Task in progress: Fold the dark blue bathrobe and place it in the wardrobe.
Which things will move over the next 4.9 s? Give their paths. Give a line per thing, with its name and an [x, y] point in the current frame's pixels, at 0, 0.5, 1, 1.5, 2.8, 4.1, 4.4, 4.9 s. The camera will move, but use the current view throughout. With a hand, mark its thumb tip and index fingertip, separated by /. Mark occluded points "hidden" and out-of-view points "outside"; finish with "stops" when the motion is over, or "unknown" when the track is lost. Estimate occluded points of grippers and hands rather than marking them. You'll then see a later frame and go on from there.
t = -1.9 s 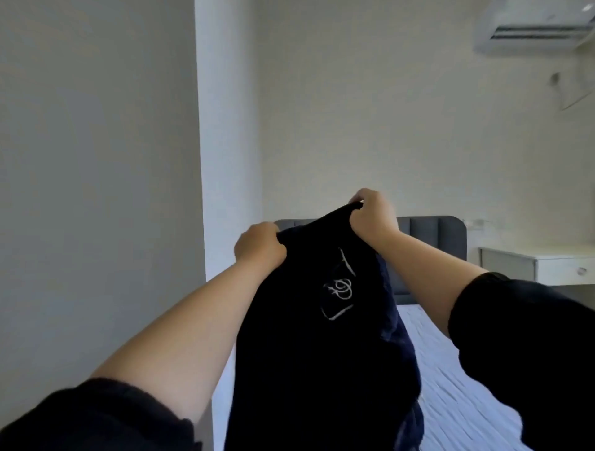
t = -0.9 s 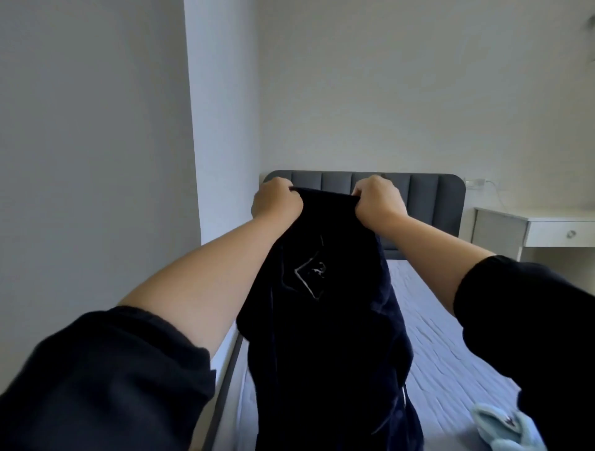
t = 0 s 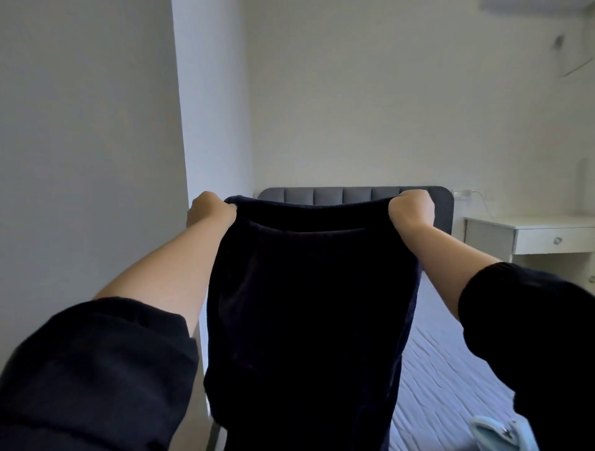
dark blue velvet bathrobe top: [309, 325] [333, 304] [334, 338] [337, 367] [370, 264] [345, 410] [342, 424] [335, 420]
left hand: [224, 211]/[221, 214] [228, 186]/[236, 183] [285, 219]/[284, 241] [257, 244]/[263, 249] [260, 104]/[242, 121] [328, 395]/[331, 370] outside/[330, 445] outside/[243, 428]
right hand: [403, 210]/[399, 212] [404, 159]/[408, 164] [402, 203]/[418, 219] [398, 277]/[390, 280] [513, 111]/[511, 114] [362, 390]/[371, 372] outside outside

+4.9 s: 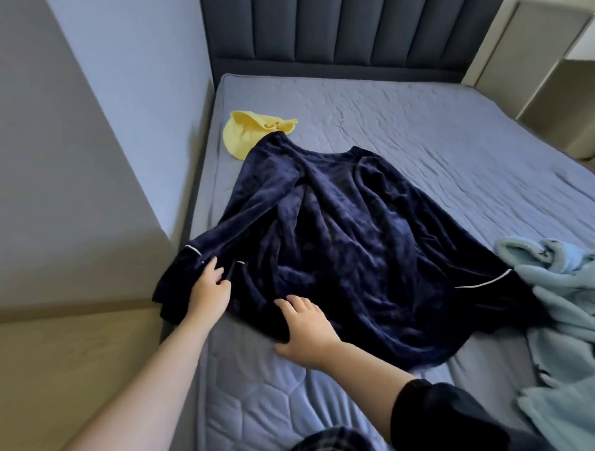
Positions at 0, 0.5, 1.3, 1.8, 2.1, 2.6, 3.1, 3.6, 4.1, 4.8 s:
dark blue velvet bathrobe top: [339, 246] [332, 255] [320, 235] [326, 246] [334, 238] [346, 232] [338, 242] [338, 237] [338, 255] [340, 262]
left hand: [225, 281]/[216, 257] [245, 308]/[249, 309] [214, 273]/[222, 270] [290, 332]/[315, 296] [295, 295]/[301, 285] [283, 281]/[284, 268] [252, 303]/[234, 285] [225, 310]/[226, 302] [211, 321]/[236, 307] [239, 356]/[239, 336]
right hand: [275, 341]/[278, 295] [289, 320]/[279, 310] [337, 295]/[332, 272] [387, 359]/[378, 314] [446, 329]/[455, 294] [483, 279]/[490, 277] [442, 322]/[439, 315] [448, 292]/[435, 291] [449, 341]/[436, 326] [439, 352]/[439, 359]

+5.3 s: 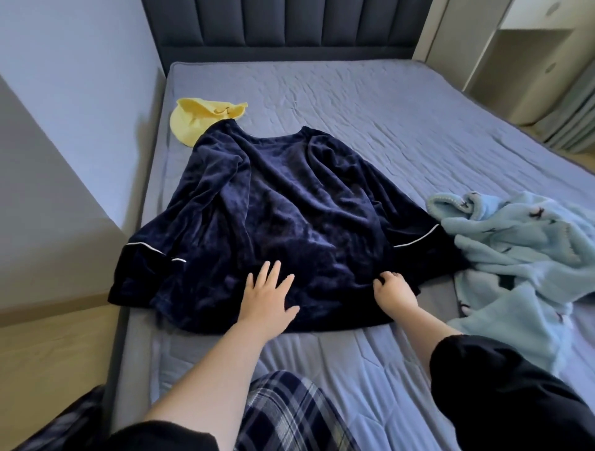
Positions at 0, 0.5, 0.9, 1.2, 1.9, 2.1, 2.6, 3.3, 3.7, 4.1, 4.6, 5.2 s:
dark blue velvet bathrobe top: [284, 231] [284, 234] [281, 229] [285, 235] [271, 230] [271, 232] [269, 232] [256, 232] [266, 235] [263, 235] [271, 233] [270, 233]
left hand: [296, 301]/[290, 269] [348, 309]/[335, 271] [340, 300]/[335, 272] [250, 232]/[267, 237] [241, 263]/[247, 259] [235, 245]/[236, 244] [141, 281]/[164, 289] [111, 221]/[104, 210] [206, 276]/[219, 270] [203, 263]/[219, 261] [217, 270]/[227, 267] [210, 264]/[224, 246]
right hand: [378, 281]/[380, 280] [425, 248]/[429, 254] [444, 122]/[456, 119] [279, 195]/[281, 190] [290, 233]/[284, 236] [291, 242]/[287, 231] [247, 265]/[253, 244] [241, 261]/[241, 263] [265, 227]/[264, 245] [255, 225]/[246, 220] [267, 244]/[283, 225] [276, 259]/[264, 243]

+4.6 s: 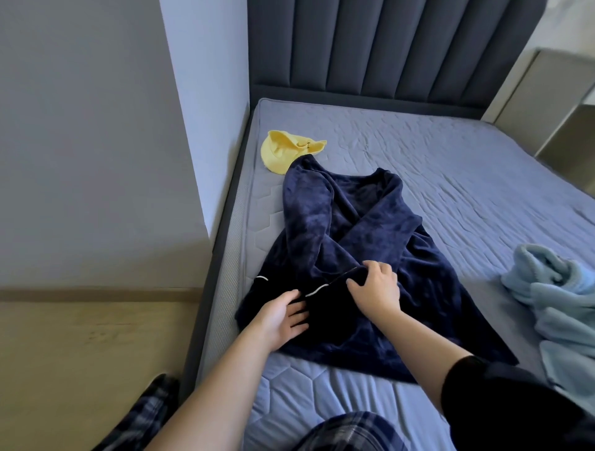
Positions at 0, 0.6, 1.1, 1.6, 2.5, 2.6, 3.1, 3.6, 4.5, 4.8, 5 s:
dark blue velvet bathrobe top: [353, 268] [356, 267] [354, 269] [356, 271] [365, 273] [362, 273] [357, 271] [355, 269] [360, 270] [356, 273] [357, 274]
left hand: [298, 293]/[304, 292] [298, 287]/[313, 271] [319, 314]/[301, 268] [288, 330]/[301, 316] [369, 324]/[359, 295] [350, 322]/[344, 294] [342, 278]/[344, 275] [351, 281]/[348, 291] [281, 282]/[285, 252] [299, 304]/[303, 298] [318, 278]/[317, 278]
right hand: [350, 278]/[365, 261] [357, 294]/[345, 276] [338, 289]/[334, 292] [369, 306]/[364, 294] [457, 300]/[446, 289] [456, 319]/[447, 307] [413, 272]/[408, 264] [420, 265]/[422, 267] [335, 297]/[338, 272] [360, 296]/[363, 291] [370, 271]/[369, 270]

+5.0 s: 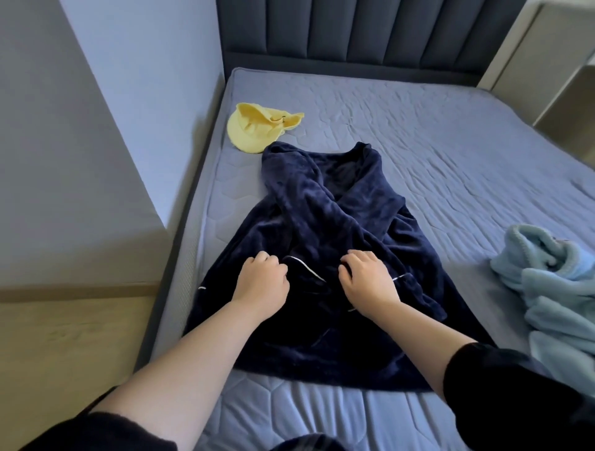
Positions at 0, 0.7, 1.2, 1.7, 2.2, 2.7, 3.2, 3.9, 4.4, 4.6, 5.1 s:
dark blue velvet bathrobe top: [327, 265] [317, 248] [318, 246] [325, 247] [323, 255] [313, 250] [340, 255] [350, 288] [341, 290] [339, 293] [345, 296]
left hand: [283, 271]/[284, 270] [315, 222]/[306, 200] [316, 224]/[309, 201] [315, 224]/[314, 205] [312, 240]/[312, 224] [311, 242]/[311, 225] [306, 207]/[311, 209] [316, 260]/[315, 254] [316, 301]/[313, 296] [276, 293]/[279, 295] [239, 320]/[227, 283]
right hand: [341, 262]/[342, 260] [341, 224]/[348, 228] [347, 194]/[362, 172] [373, 221]/[372, 220] [351, 227]/[344, 194] [333, 178]/[332, 174] [388, 195]/[381, 191] [473, 273]/[453, 264] [443, 316]/[436, 305] [455, 338]/[453, 328] [464, 338]/[464, 325]

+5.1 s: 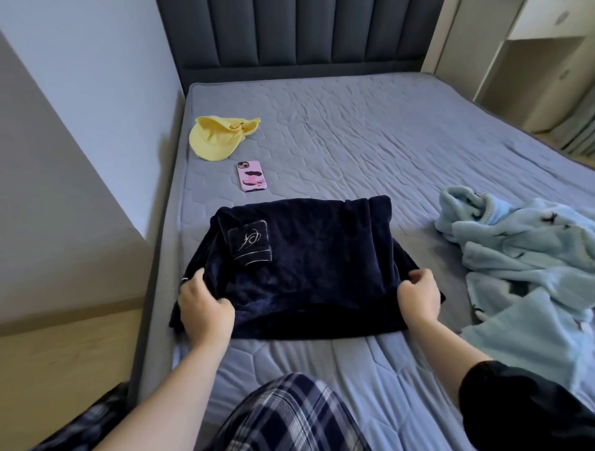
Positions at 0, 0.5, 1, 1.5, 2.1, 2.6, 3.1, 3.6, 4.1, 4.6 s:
dark blue velvet bathrobe top: [305, 268] [300, 272] [299, 278] [296, 277] [301, 272] [308, 275] [307, 271] [305, 275] [299, 275] [293, 274]
left hand: [217, 302]/[202, 273] [320, 275]/[309, 247] [323, 278]/[312, 251] [324, 280]/[314, 253] [246, 249]/[228, 233] [223, 235]/[225, 239] [220, 212]/[223, 228] [215, 230]/[210, 234] [260, 273]/[255, 247] [345, 288]/[334, 261]
right hand: [407, 286]/[408, 276] [416, 267]/[410, 276] [403, 233]/[399, 246] [408, 228]/[413, 229] [290, 249]/[308, 227] [290, 250]/[307, 229] [288, 252]/[305, 231] [288, 253]/[303, 231] [301, 254]/[305, 232] [387, 278]/[407, 271]

